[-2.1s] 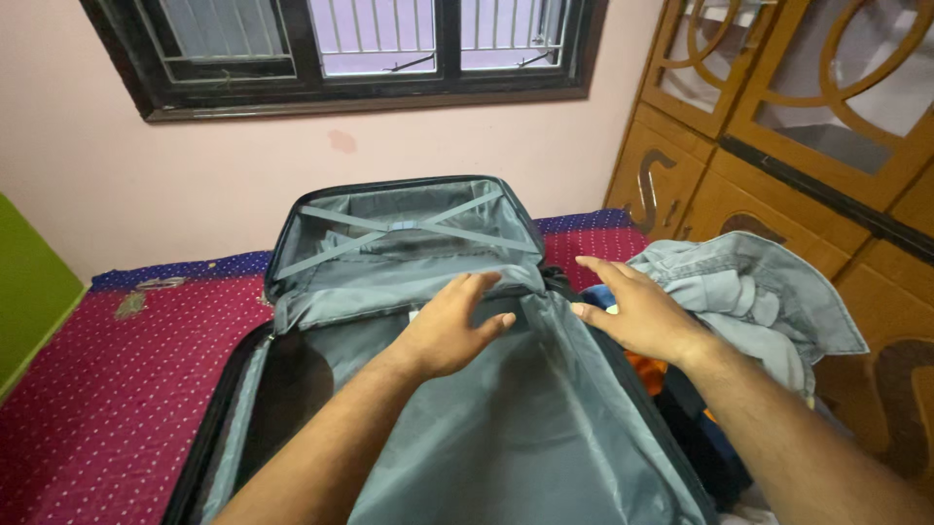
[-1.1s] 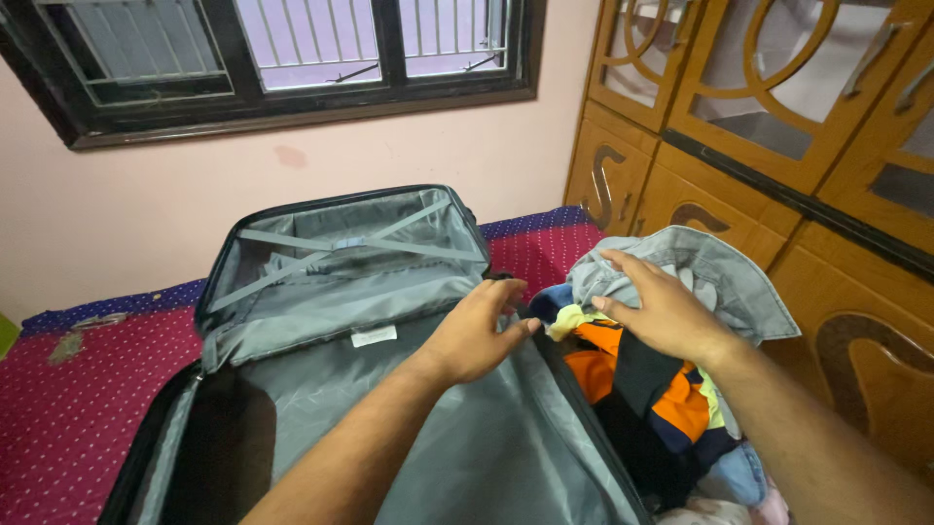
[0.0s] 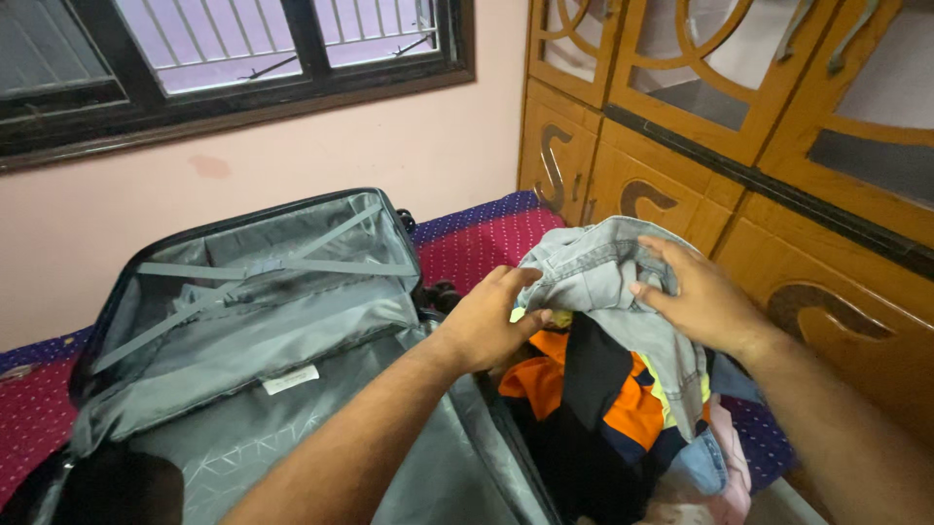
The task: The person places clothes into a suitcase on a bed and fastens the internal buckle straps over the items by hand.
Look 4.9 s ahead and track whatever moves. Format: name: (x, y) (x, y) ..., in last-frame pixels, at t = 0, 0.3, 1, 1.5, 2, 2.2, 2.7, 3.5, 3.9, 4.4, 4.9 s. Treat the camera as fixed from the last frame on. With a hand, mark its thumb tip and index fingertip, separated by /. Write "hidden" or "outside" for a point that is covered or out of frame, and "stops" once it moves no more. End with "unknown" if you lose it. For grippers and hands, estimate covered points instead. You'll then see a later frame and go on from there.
light grey denim shirt: (613, 284) (622, 284) (640, 294) (648, 290) (636, 225) (625, 208) (569, 167) (451, 241) (343, 235) (137, 207) (10, 414)
left hand: (547, 316)/(538, 273) (561, 314)/(553, 272) (584, 315)/(557, 235) (563, 279)/(554, 260) (540, 183)/(531, 172) (515, 155)/(505, 145) (392, 67)/(391, 40) (367, 122)/(346, 89) (133, 77)/outside outside outside
right hand: (634, 287)/(642, 239) (669, 285)/(685, 239) (691, 305)/(717, 256) (734, 265)/(732, 264) (750, 169)/(744, 150) (767, 105)/(762, 88) outside (423, 134)/outside (437, 378)/(508, 230) (392, 170)/(386, 134) (128, 181)/(128, 142)

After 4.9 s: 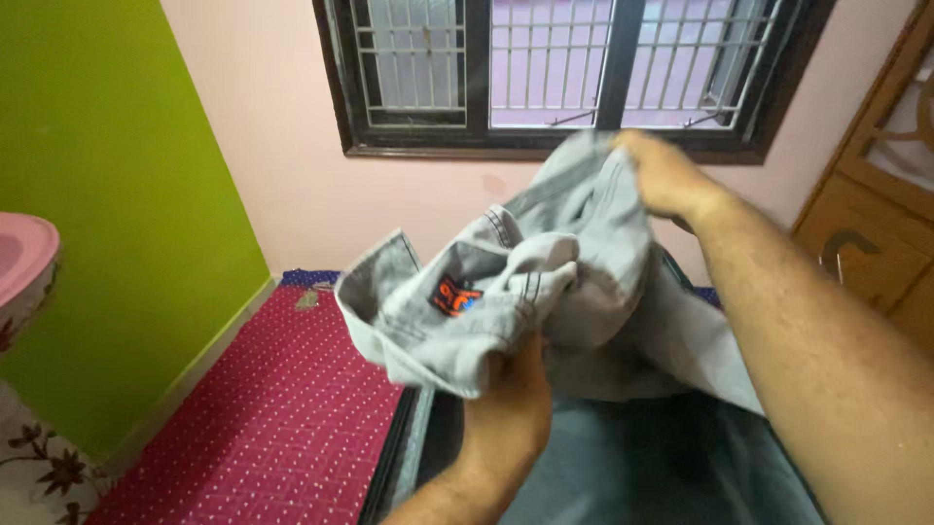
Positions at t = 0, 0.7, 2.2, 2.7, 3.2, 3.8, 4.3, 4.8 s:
light grey denim shirt: (540, 284) (476, 260) (534, 351) (533, 369) (565, 367) (580, 386) (589, 332) (599, 384)
left hand: (530, 328)/(538, 305) (491, 258)/(485, 222) (526, 398)/(530, 373) (472, 402)/(446, 344) (460, 355)/(441, 357) (497, 331)/(486, 329) (388, 201)/(401, 203) (497, 284)/(494, 272)
right hand: (604, 182)/(599, 160) (630, 351)/(624, 336) (583, 386)/(605, 371) (585, 415)/(596, 417) (708, 326)/(709, 330) (668, 327)/(682, 322) (809, 234)/(823, 232) (750, 299)/(755, 296)

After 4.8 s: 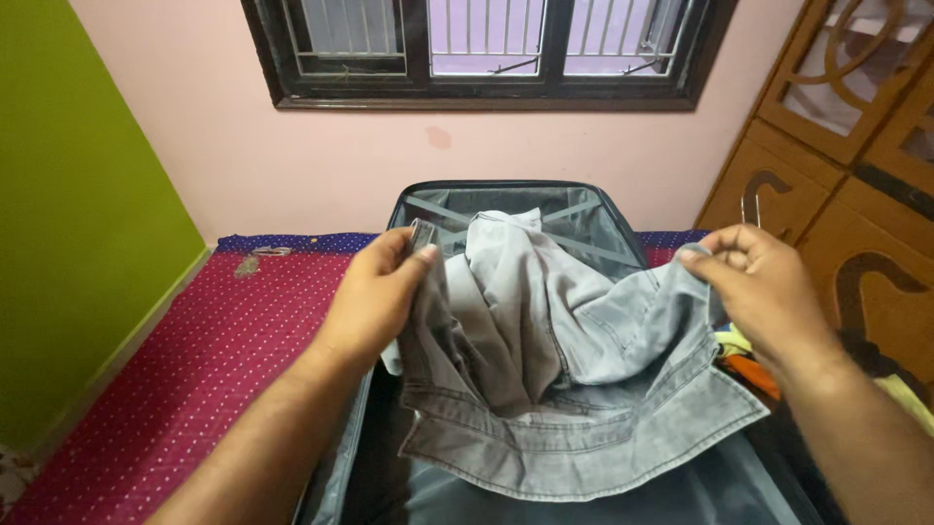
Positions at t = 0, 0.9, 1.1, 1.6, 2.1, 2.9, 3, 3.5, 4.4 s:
light grey denim shirt: (543, 350) (498, 333) (498, 335) (497, 335) (499, 343) (495, 340) (486, 340) (485, 343) (499, 306)
left hand: (431, 252)/(429, 238) (523, 383)/(512, 379) (526, 393)/(514, 386) (521, 416)/(525, 385) (475, 327)/(472, 324) (391, 277)/(388, 256) (391, 286)/(389, 275) (418, 260)/(411, 276) (469, 316)/(421, 307)
right hand: (690, 254)/(695, 250) (541, 390)/(536, 393) (539, 405)/(540, 401) (553, 437)/(548, 434) (554, 414)/(551, 414) (515, 228)/(539, 235) (502, 234)/(535, 231) (523, 261)/(529, 256) (578, 273)/(597, 253)

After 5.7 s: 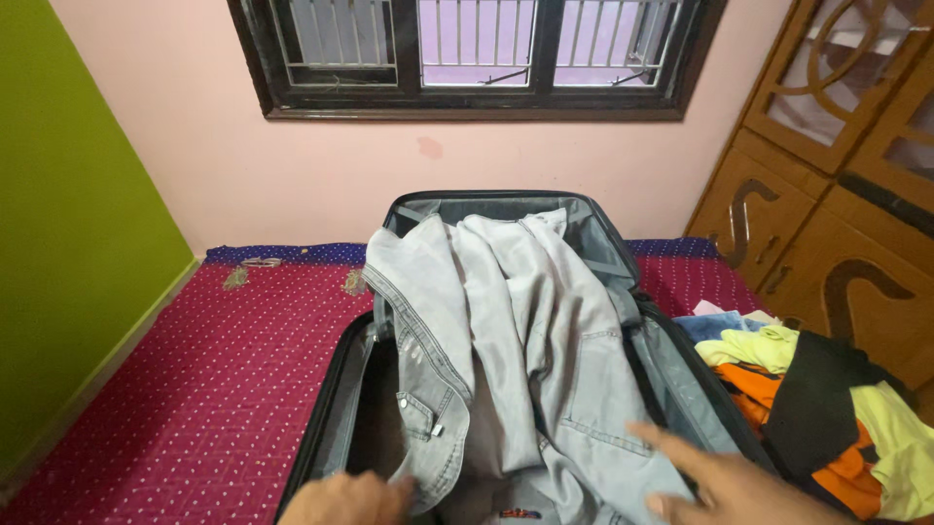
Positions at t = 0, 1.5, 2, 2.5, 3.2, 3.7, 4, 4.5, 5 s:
light grey denim shirt: (511, 365) (504, 341) (503, 339) (497, 343) (489, 343) (491, 343) (490, 346) (499, 345) (497, 348)
left hand: (412, 516)/(404, 480) (527, 406)/(501, 396) (483, 371)/(489, 368) (438, 507)/(446, 448) (497, 478)/(493, 437) (479, 495)/(473, 453) (506, 441)/(507, 436) (503, 471)/(519, 438) (510, 457)/(507, 442)
right hand: (661, 496)/(648, 431) (550, 421)/(552, 386) (546, 451)/(539, 388) (538, 467)/(525, 427) (557, 504)/(556, 486) outside outside/(544, 523) outside (544, 482)/(550, 472)

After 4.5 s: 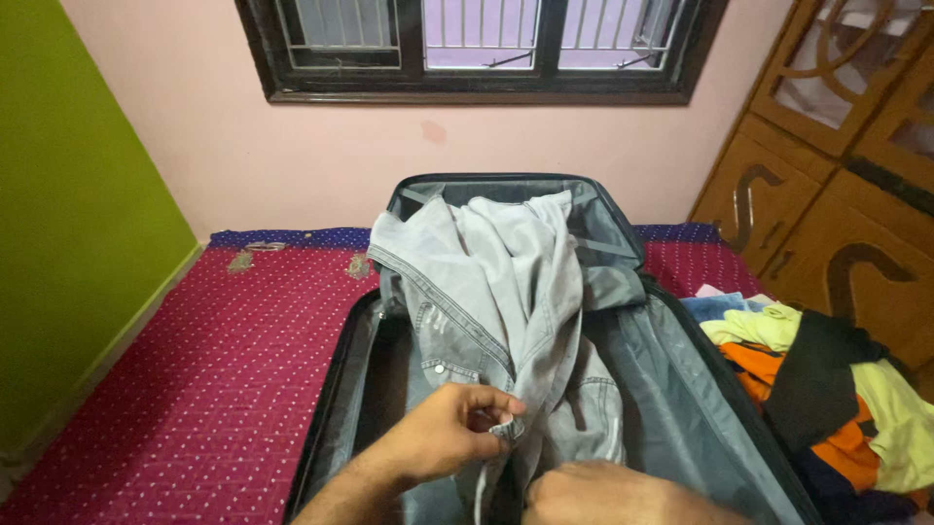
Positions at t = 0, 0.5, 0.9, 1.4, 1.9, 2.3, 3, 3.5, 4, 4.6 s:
left hand: (505, 450)/(521, 419) (512, 436)/(509, 421) (515, 432)/(509, 420) (511, 422)/(512, 409) (515, 424)/(513, 411) (514, 421)/(512, 409) (516, 420)/(517, 419) (514, 426)/(518, 402) (515, 385)/(518, 363) (376, 335)/(355, 299)
right hand: outside (546, 458)/(552, 449) (541, 436)/(531, 417) (536, 445)/(526, 427) (541, 443)/(535, 431) (541, 444)/(547, 424) (533, 447)/(528, 418) (531, 437)/(513, 414) (537, 398)/(519, 379) (597, 398)/(587, 381)

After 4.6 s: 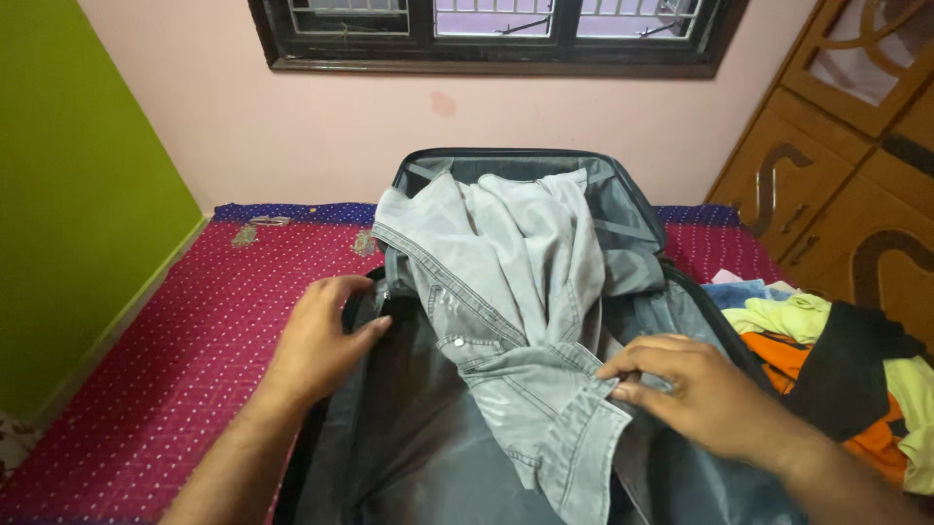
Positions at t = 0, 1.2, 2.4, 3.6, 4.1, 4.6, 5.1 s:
light grey denim shirt: (518, 314) (540, 311) (530, 306) (517, 305) (514, 298) stops
left hand: (383, 321)/(361, 282) (355, 323)/(365, 310) (352, 342)/(355, 324) (537, 380)/(542, 361) (556, 380)/(550, 354) (541, 381)/(549, 353) (554, 372)/(562, 342)
right hand: (616, 396)/(605, 376) (694, 339)/(679, 330) (664, 342)/(652, 327) (558, 383)/(546, 367) (564, 376)/(551, 357) (560, 378)/(554, 364) (570, 371)/(565, 344)

